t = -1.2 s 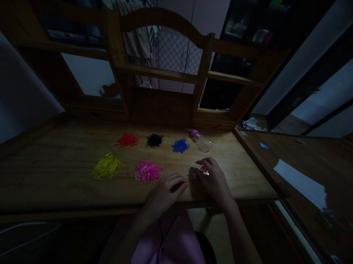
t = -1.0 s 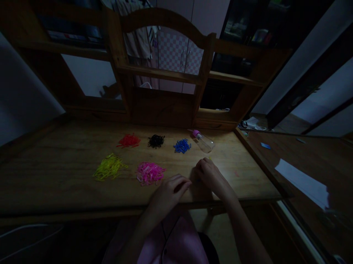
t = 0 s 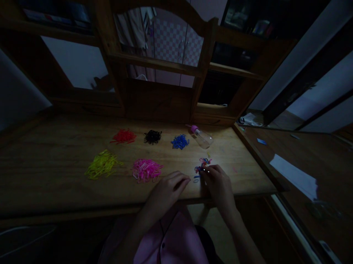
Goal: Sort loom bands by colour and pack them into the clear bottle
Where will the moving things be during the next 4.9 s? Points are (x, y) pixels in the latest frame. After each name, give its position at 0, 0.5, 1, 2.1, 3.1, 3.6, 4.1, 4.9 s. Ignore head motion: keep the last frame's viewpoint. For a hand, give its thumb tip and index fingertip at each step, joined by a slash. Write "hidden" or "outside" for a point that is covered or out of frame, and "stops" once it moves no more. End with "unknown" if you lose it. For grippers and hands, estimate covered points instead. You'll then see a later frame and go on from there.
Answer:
blue loom band: (196, 177) (196, 177) hidden (196, 174) (191, 146) hidden hidden hidden
blue loom band: hidden hidden hidden (218, 175) (218, 175) (218, 175) (217, 174) (187, 144)
blue loom band: (196, 181) (196, 181) (196, 181) (196, 181) (196, 181) (196, 181) (196, 181) (178, 138)
left hand: (188, 182)/(191, 184) (188, 180)/(191, 183) (188, 180)/(191, 184) (187, 181)/(191, 185) (186, 180)/(191, 181) (186, 181)/(192, 182) (188, 178)/(190, 179) (179, 139)/(178, 140)
right hand: (205, 171)/(202, 169) (214, 171)/(211, 170) (206, 171)/(199, 168) (203, 175)/(196, 175) (195, 149)/(191, 150) (202, 136)/(200, 134) (218, 173)/(220, 174) (188, 142)/(186, 143)

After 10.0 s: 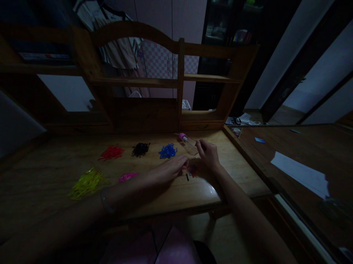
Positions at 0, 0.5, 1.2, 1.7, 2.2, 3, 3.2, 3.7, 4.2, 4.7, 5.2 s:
small bunch of red loom bands: (194, 174) (194, 171) (195, 168) (172, 177) (115, 152) hidden hidden hidden hidden hidden hidden
blue loom band: hidden hidden hidden hidden hidden hidden hidden hidden hidden (188, 171) (177, 152)
right hand: (198, 143)/(197, 148) (198, 142)/(198, 148) (198, 143)/(198, 149) (197, 143)/(199, 150) (194, 145)/(195, 151) (195, 145)/(194, 150) (194, 145)/(195, 150) (195, 168)/(194, 169) (197, 168)/(192, 166) (191, 170)/(190, 171) (183, 150)/(181, 152)

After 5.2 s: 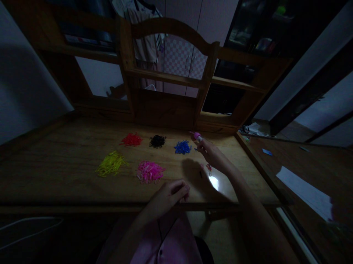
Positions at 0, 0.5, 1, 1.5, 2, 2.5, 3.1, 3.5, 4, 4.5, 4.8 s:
pink loom band: (202, 166) (202, 166) (202, 166) (202, 166) (200, 160) (165, 164) hidden hidden hidden hidden hidden
right hand: (201, 149)/(199, 150) (213, 156)/(207, 152) (215, 167)/(213, 168) (208, 163)/(207, 164) (203, 165)/(202, 165) (169, 164)/(166, 165) (213, 160)/(207, 158) (210, 167)/(209, 166) (216, 162)/(215, 162) (212, 166)/(209, 164) (213, 167)/(211, 163)

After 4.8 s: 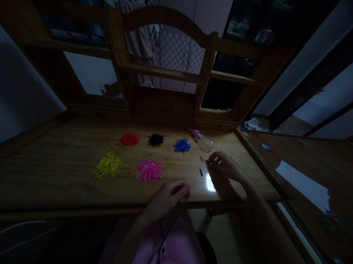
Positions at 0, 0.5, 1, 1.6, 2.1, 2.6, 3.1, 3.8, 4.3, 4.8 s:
yellow loom band: hidden hidden hidden hidden hidden (210, 168) (195, 165) (155, 170) (152, 159) (159, 153)
left hand: (190, 186)/(189, 198) (190, 185)/(189, 197) (190, 186)/(189, 198) (190, 187)/(189, 199) (190, 187)/(190, 198) (190, 187)/(189, 198) (192, 189)/(190, 201) (194, 194)/(192, 209) (152, 164)/(153, 164) (153, 165)/(154, 167)
right hand: (213, 164)/(211, 161) (211, 160)/(211, 162) (215, 156)/(213, 155) (211, 159)/(209, 159) (212, 168)/(211, 167) (211, 172)/(214, 174) (197, 164)/(197, 164) (195, 152)/(193, 156) (159, 157)/(155, 157) (169, 152)/(165, 153)

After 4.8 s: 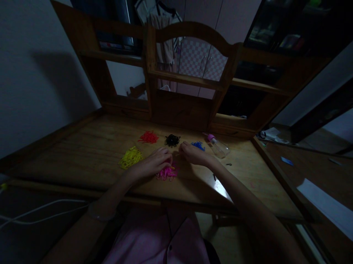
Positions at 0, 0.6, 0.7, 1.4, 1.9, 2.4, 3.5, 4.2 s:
yellow loom band: (175, 153) (146, 155) (140, 152) hidden hidden hidden hidden hidden
red loom band: (216, 163) (216, 163) (216, 163) (216, 163) (210, 161) (162, 144) hidden hidden
black loom band: (215, 177) (215, 177) (215, 177) (215, 177) (215, 177) (215, 177) (215, 177) (200, 166)
black loom band: (228, 164) (228, 164) (228, 164) (228, 164) (228, 164) (228, 164) (218, 164) (201, 165)
left hand: (171, 163)/(171, 165) (124, 154)/(124, 153) (126, 154)/(125, 153) (171, 180)/(172, 180) (167, 176)/(168, 177) (168, 176)/(170, 177) (170, 178)/(172, 180) (170, 177)/(172, 180)
right hand: (184, 153)/(181, 153) (149, 154)/(149, 153) (142, 155)/(141, 152) (218, 164)/(218, 163) (208, 160)/(208, 160) (162, 147)/(163, 147) (222, 169)/(218, 165) (206, 168)/(202, 167)

